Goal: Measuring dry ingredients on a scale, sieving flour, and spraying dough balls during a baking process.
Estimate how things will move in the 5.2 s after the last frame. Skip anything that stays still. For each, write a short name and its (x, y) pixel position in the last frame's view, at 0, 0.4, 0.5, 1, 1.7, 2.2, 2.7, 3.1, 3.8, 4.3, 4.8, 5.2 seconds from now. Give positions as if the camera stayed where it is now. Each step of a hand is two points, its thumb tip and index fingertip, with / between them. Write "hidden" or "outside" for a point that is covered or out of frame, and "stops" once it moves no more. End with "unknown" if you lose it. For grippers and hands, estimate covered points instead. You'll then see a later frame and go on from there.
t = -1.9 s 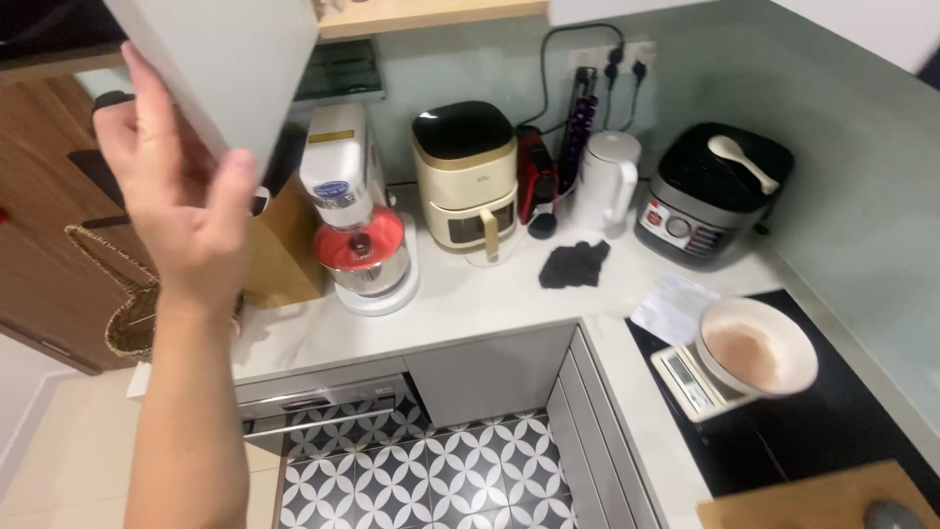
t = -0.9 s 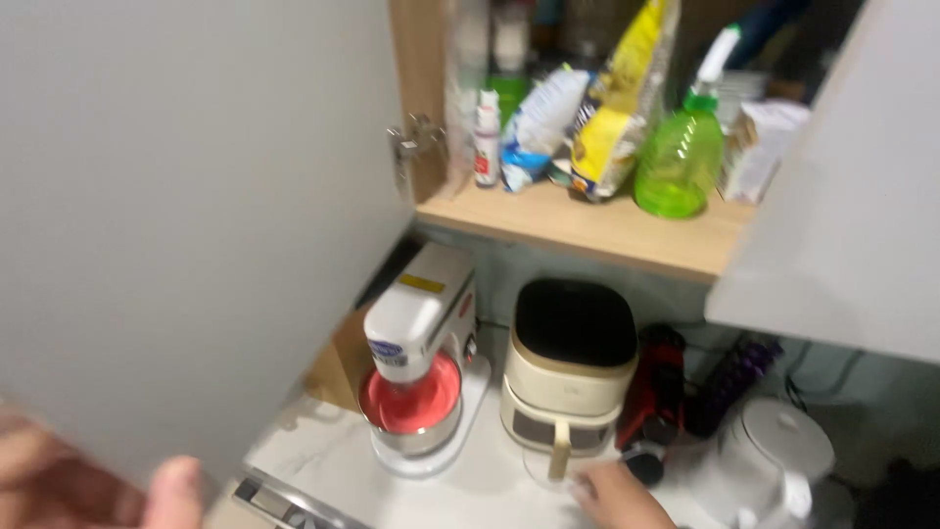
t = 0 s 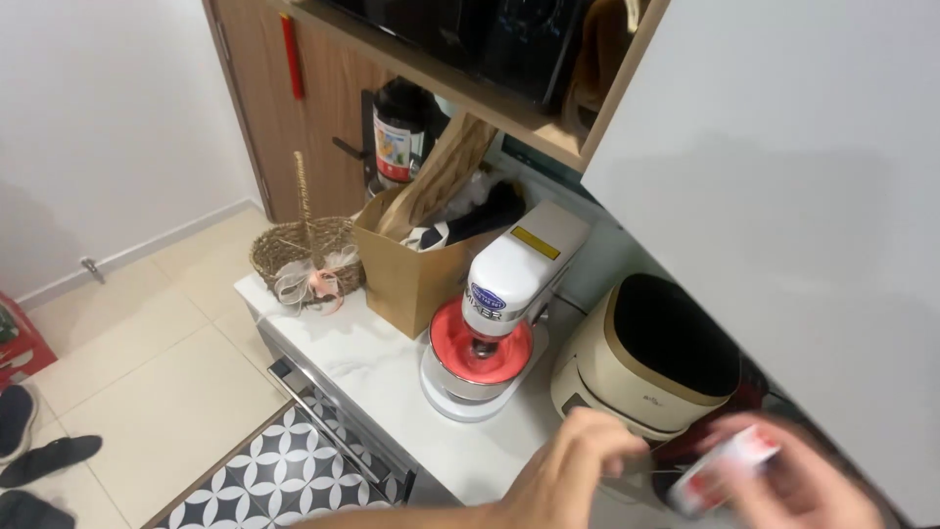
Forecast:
small food coloring bottle: (723, 470) (551, 478) (545, 468) (533, 441) (526, 441) (437, 330) stops
left hand: (641, 509)/(634, 449) (563, 519)/(562, 478) (549, 502)/(549, 462) (530, 471)/(524, 427) (523, 462)/(524, 429) (434, 342)/(427, 317) (429, 342)/(428, 321) (436, 340)/(435, 320) (440, 334)/(431, 318) (439, 335)/(429, 317) (428, 341)/(422, 326) (435, 339)/(426, 326)
right hand: (721, 461)/(721, 424) (578, 493)/(569, 440) (569, 488)/(563, 429) (544, 468)/(558, 406) (550, 431)/(529, 422) (591, 507)/(592, 526) outside outside outside outside outside outside

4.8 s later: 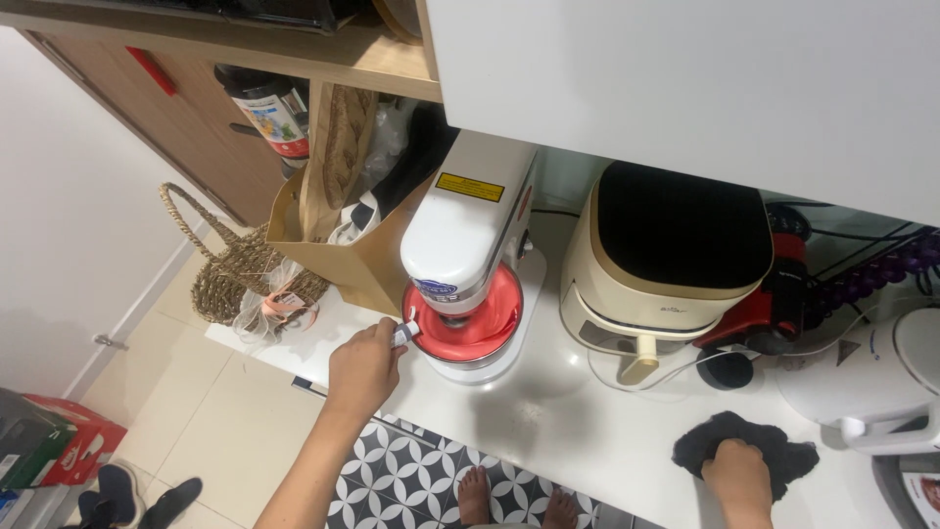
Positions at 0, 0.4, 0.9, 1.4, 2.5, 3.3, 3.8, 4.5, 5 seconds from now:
light grey cabinet door: (690, 88) (690, 88) (690, 88) (690, 88) outside (850, 114) (773, 98) outside outside
small food coloring bottle: (402, 334) (403, 331) (587, 444) (636, 501) outside hidden hidden hidden hidden
black cloth: (745, 447) (745, 447) (745, 447) (745, 447) (745, 447) (745, 447) (748, 503) (682, 514) (711, 519)
left hand: (403, 348)/(390, 336) (410, 344)/(397, 332) (569, 469)/(577, 440) (656, 508)/(680, 474) (818, 295)/(780, 260) (787, 499)/(783, 463) outside outside/(745, 489) outside/(769, 502)
right hand: (712, 464)/(729, 463) (711, 469)/(731, 465) (579, 461)/(588, 401) (658, 490)/(651, 451) outside (918, 287)/(842, 270) (730, 415)/(753, 409) outside outside

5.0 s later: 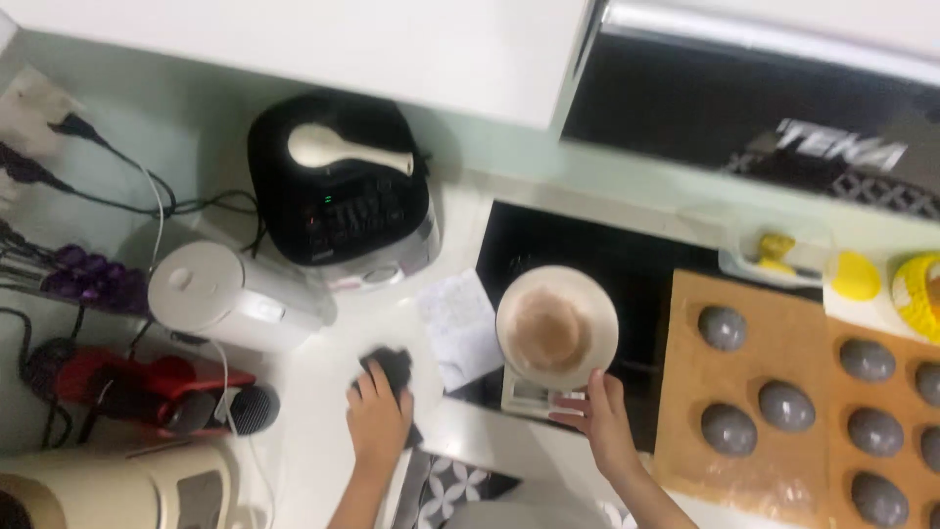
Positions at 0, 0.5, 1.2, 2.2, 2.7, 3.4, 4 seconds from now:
white bowl of brown powder: (557, 328) (581, 336) (568, 225) (655, 276) (632, 270) (585, 223) (574, 232)
black cloth: (389, 382) (390, 431) (353, 409) (531, 275) (531, 245) (335, 409) (319, 470)
white paper note: (460, 329) (460, 329) (460, 329) (460, 329) (460, 329) (460, 329) (474, 384)
left hand: (401, 388)/(357, 361) (411, 435)/(378, 403) (363, 432)/(328, 402) (530, 293)/(530, 256) (541, 275)/(548, 258) (303, 415)/(331, 395) (469, 390)/(442, 352)
right hand: (593, 370)/(583, 371) (610, 379)/(609, 341) (615, 230)/(583, 229) (714, 296)/(672, 284) (687, 277)/(651, 275) (625, 237)/(598, 243) (643, 341)/(642, 334)

